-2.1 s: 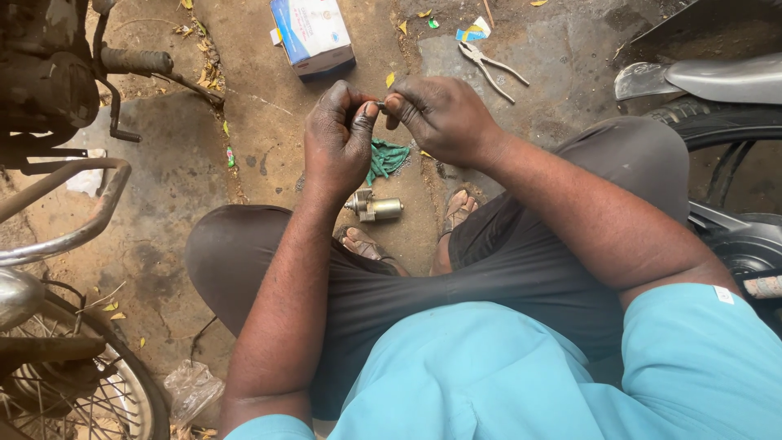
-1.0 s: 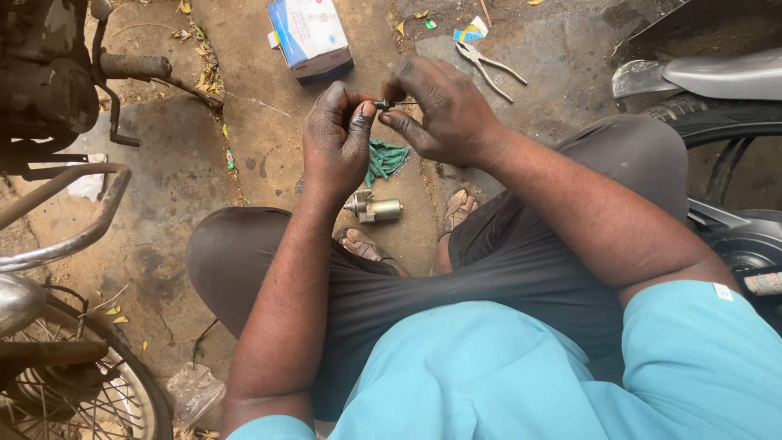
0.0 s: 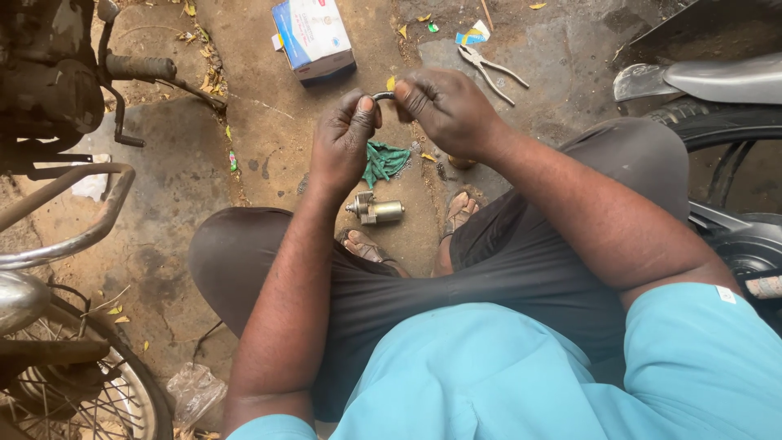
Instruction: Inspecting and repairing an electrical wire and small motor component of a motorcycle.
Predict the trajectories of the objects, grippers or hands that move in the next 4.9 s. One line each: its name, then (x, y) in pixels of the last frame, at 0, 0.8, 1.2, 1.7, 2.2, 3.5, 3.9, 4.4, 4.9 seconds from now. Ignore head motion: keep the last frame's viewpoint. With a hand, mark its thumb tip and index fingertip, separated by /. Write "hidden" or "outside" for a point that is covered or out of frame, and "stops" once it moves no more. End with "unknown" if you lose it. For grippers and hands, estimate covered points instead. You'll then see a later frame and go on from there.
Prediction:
right hand: (395, 95)/(407, 105) (389, 109)/(403, 99) (385, 110)/(401, 93) (382, 116)/(398, 91) (387, 112)/(404, 95) (387, 110)/(400, 92) (390, 112)/(404, 92) (384, 114)/(398, 89) (385, 111)/(399, 99)

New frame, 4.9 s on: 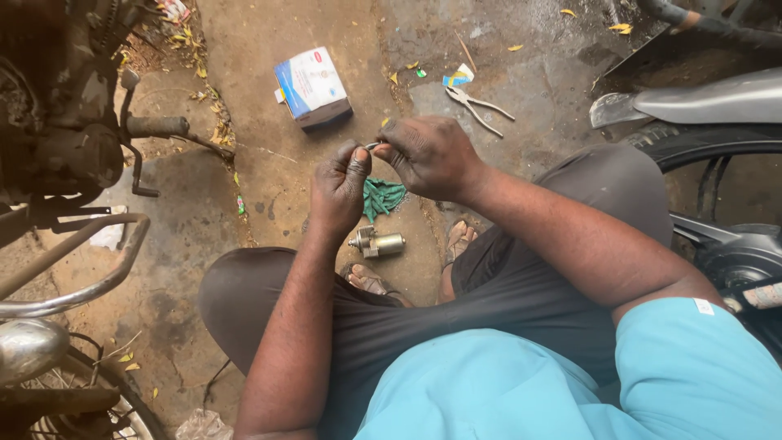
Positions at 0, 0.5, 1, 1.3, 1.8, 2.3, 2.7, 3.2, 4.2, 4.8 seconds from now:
right hand: (374, 153)/(386, 142) (378, 142)/(389, 162) (377, 137)/(387, 168) (381, 131)/(393, 168) (379, 135)/(386, 169) (372, 152)/(381, 144) (378, 153)/(381, 149) (376, 147)/(379, 137) (385, 143)/(382, 134) (381, 153)/(378, 127)

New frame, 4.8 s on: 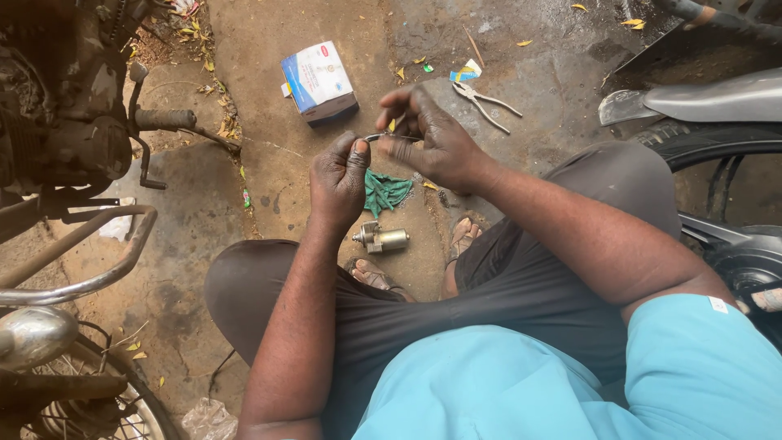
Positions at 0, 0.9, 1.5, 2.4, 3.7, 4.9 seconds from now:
short bent black-and-metal wire piece: (376, 137) (378, 137) (374, 138) (375, 137) (376, 135) (360, 133)
left hand: (367, 141)/(366, 162) (366, 141)/(365, 162) (363, 143)/(363, 162) (363, 142)/(363, 162) (364, 142)/(363, 164) (344, 142)/(348, 166)
right hand: (386, 148)/(383, 122) (388, 144)/(387, 132) (389, 138)/(387, 141) (389, 139)/(390, 120) (387, 149)/(384, 131) (402, 128)/(409, 112)

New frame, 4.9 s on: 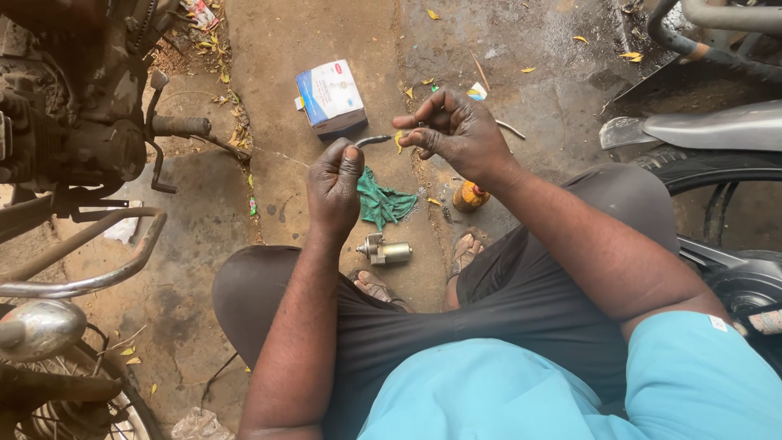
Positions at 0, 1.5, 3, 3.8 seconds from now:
short bent black-and-metal wire piece: (371, 141) (385, 149) stops
left hand: (355, 148)/(358, 171) (377, 153)/(373, 174) (377, 154)/(375, 176) (382, 157)/(378, 178)
right hand: (412, 136)/(419, 122) (396, 154)/(399, 138) (395, 161)/(402, 143) (394, 159)/(404, 158)

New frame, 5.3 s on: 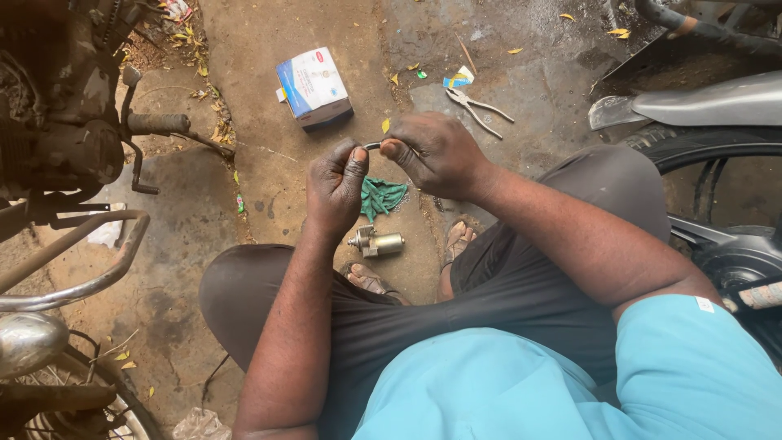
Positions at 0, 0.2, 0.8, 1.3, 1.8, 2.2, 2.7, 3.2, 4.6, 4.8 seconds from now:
right hand: (378, 153)/(396, 143) (378, 156)/(391, 139) (379, 153)/(389, 141) (378, 157)/(389, 143) (380, 153)/(392, 140) (376, 157)/(385, 140) (380, 152)/(390, 142) (378, 157)/(382, 133) (379, 161)/(387, 132) (382, 158)/(388, 132)

